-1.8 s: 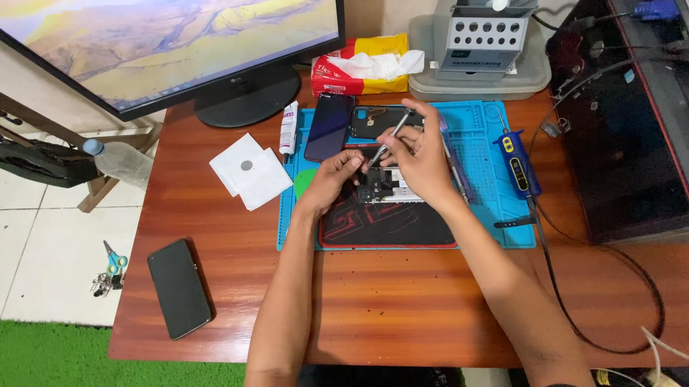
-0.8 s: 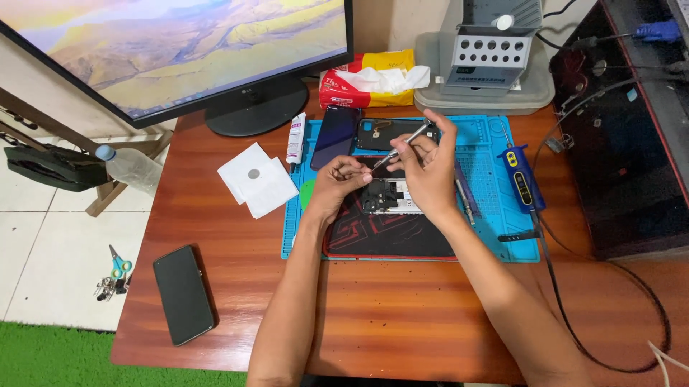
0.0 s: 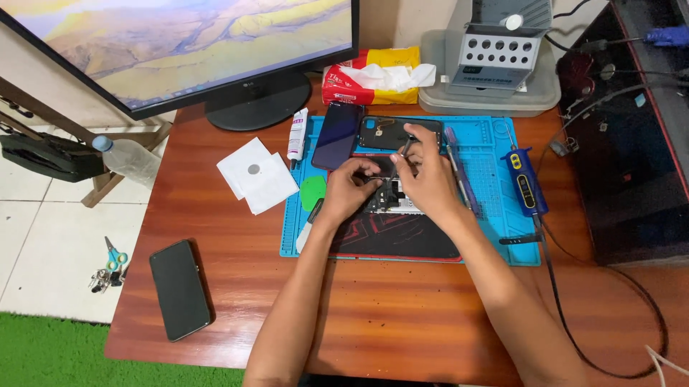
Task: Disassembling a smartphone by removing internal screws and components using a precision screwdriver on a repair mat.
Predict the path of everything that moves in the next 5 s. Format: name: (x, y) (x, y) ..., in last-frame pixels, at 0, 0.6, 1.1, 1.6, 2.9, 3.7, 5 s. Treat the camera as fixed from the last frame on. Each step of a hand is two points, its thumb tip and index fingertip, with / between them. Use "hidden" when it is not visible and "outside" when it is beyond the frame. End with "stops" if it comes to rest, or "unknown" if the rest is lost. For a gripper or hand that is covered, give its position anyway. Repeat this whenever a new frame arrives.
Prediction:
silver precision screwdriver: (403, 154) (395, 157) (391, 160) (397, 160) (396, 161) (397, 157) (420, 140)
left hand: (382, 185)/(378, 170) (380, 185)/(379, 172) (381, 185)/(380, 172) (380, 185)/(380, 173) (381, 188)/(384, 178) (396, 220)/(392, 173) (393, 159)/(396, 156)
right hand: (396, 156)/(408, 126) (392, 164)/(395, 132) (389, 169)/(385, 139) (394, 168)/(393, 136) (391, 168)/(396, 140) (390, 168)/(394, 139) (424, 136)/(449, 113)

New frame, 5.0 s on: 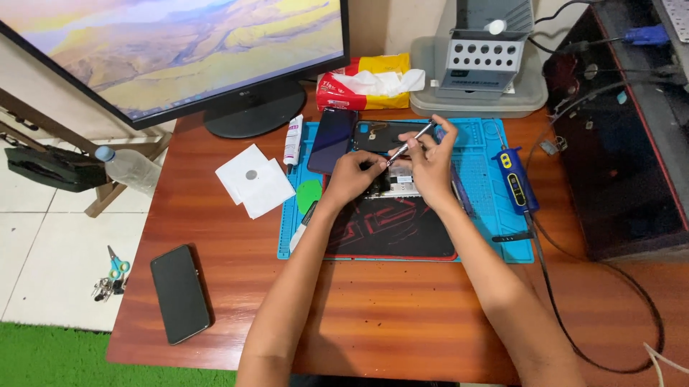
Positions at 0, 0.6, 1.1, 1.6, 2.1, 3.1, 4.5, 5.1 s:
silver precision screwdriver: (410, 143) (411, 145) (402, 138) (409, 144) (420, 143) (416, 144) (390, 147) (387, 146)
left hand: (385, 161)/(388, 159) (384, 164)/(385, 160) (379, 158)/(383, 157) (380, 158)/(383, 157) (385, 162)/(383, 163) (384, 164)/(383, 163) (367, 168)/(368, 158) (368, 167)/(368, 159)
right hand: (413, 139)/(437, 116) (410, 142)/(437, 122) (404, 129)/(425, 110) (414, 137)/(440, 118) (428, 136)/(456, 122) (427, 135)/(454, 123) (389, 149)/(403, 125) (386, 151)/(397, 125)

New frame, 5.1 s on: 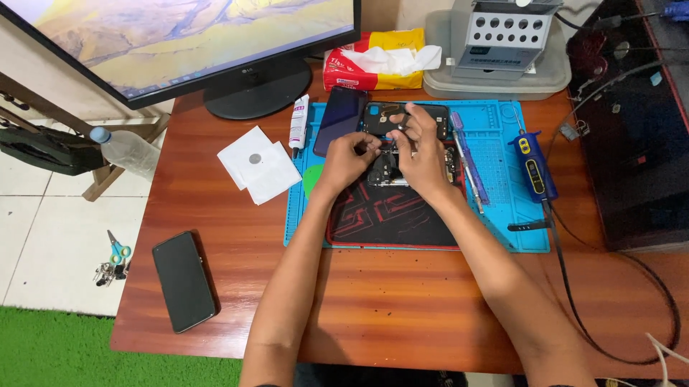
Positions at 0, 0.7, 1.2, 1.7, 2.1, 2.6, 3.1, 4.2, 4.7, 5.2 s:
silver precision screwdriver: (399, 128) (393, 132) (393, 133) (396, 132) (394, 128) (396, 129) (398, 127) (409, 122) (412, 121) (422, 115)
left hand: (378, 151)/(377, 141) (377, 150)/(379, 142) (379, 150)/(380, 144) (379, 149)/(381, 146) (380, 152)/(381, 146) (384, 152)/(387, 142) (384, 152)/(385, 141) (392, 147)/(394, 140) (384, 141)/(387, 139) (377, 139)/(384, 147)
right hand: (398, 133)/(411, 104) (389, 138)/(399, 109) (391, 140)/(398, 111) (393, 138)/(403, 107) (393, 134)/(401, 102) (393, 135)/(403, 105) (396, 131)/(405, 101) (402, 125)/(425, 96) (409, 119)/(439, 94) (427, 108)/(464, 90)

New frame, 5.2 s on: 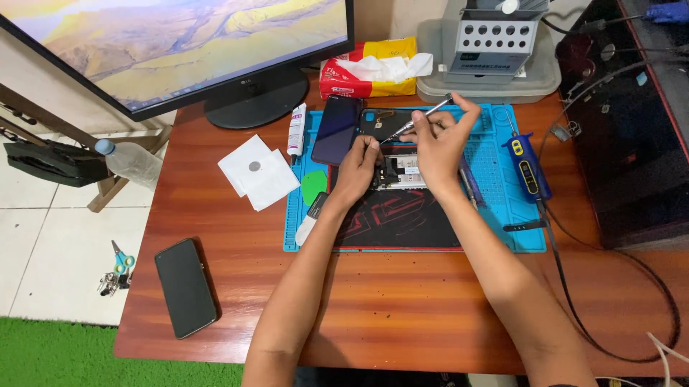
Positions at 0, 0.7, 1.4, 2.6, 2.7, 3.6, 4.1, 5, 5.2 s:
silver precision screwdriver: (416, 120) (412, 121) (406, 118) (392, 124) (390, 123) (381, 126) (375, 129) (369, 141) (365, 141)
left hand: (373, 144)/(380, 152) (380, 146)/(381, 150) (382, 150)/(383, 152) (337, 139)/(344, 142) (338, 139)/(344, 142) (325, 140)/(333, 143) (328, 138)/(337, 143) (331, 140)/(339, 144) (336, 140)/(342, 144)
right hand: (420, 113)/(456, 95) (413, 118)/(444, 91) (404, 122)/(423, 89) (390, 133)/(408, 100) (388, 131)/(405, 97) (382, 136)/(392, 101) (374, 140)/(380, 107) (365, 151)/(369, 123) (364, 150)/(364, 125)

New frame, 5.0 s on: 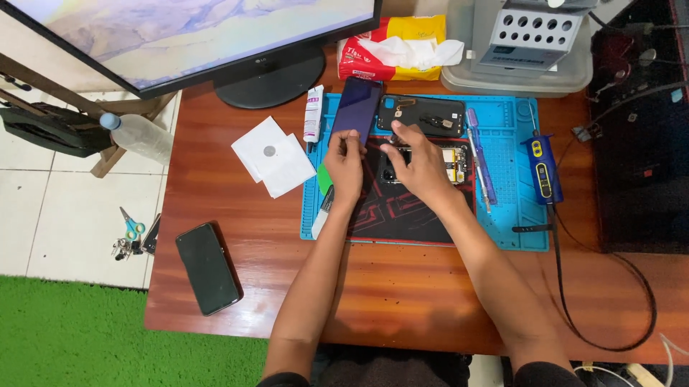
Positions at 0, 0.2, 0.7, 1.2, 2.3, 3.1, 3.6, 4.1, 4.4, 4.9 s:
silver precision screwdriver: (392, 141) (388, 141) (403, 133) (393, 138) (410, 130) (402, 129) (391, 134) (389, 137) stops
left hand: (352, 133)/(359, 137) (357, 134)/(363, 139) (373, 138)/(377, 140) (380, 146)/(385, 141) (365, 149)/(375, 140) (358, 146)/(367, 140) (359, 147)/(368, 141) stops
right hand: (386, 149)/(395, 124) (386, 149)/(389, 126) (398, 140)/(410, 113) (391, 145)/(395, 122) (400, 135)/(404, 116) (398, 139)/(416, 105) (390, 145)/(397, 111) (387, 148)/(389, 119) stops

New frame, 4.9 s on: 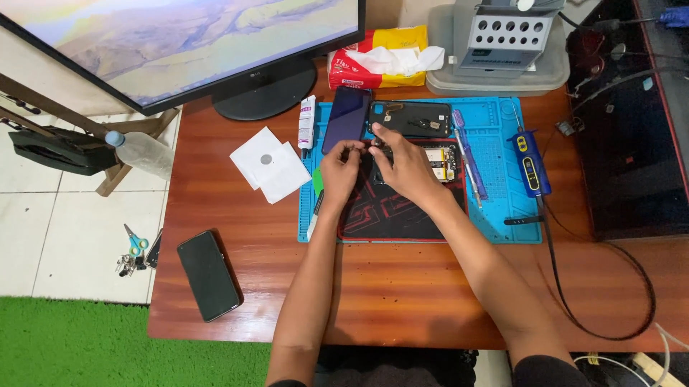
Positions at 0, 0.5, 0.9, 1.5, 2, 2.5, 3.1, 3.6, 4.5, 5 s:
silver precision screwdriver: (375, 142) (372, 144) (374, 143) (388, 132) (401, 127) (401, 131) (398, 134) (397, 135) (405, 130) (403, 130)
left hand: (353, 152)/(362, 146) (357, 151)/(366, 146) (365, 155)/(370, 149) (375, 155)/(374, 151) (377, 157)/(377, 153) (382, 163)/(385, 152) (382, 160)/(382, 156) stops
right hand: (372, 150)/(373, 125) (374, 151)/(371, 131) (374, 150)/(374, 132) (386, 139)/(396, 108) (401, 128)/(423, 98) (400, 130)/(421, 100) (396, 135)/(418, 106) (395, 136)/(416, 107) (406, 126)/(433, 99) (403, 128)/(427, 100)

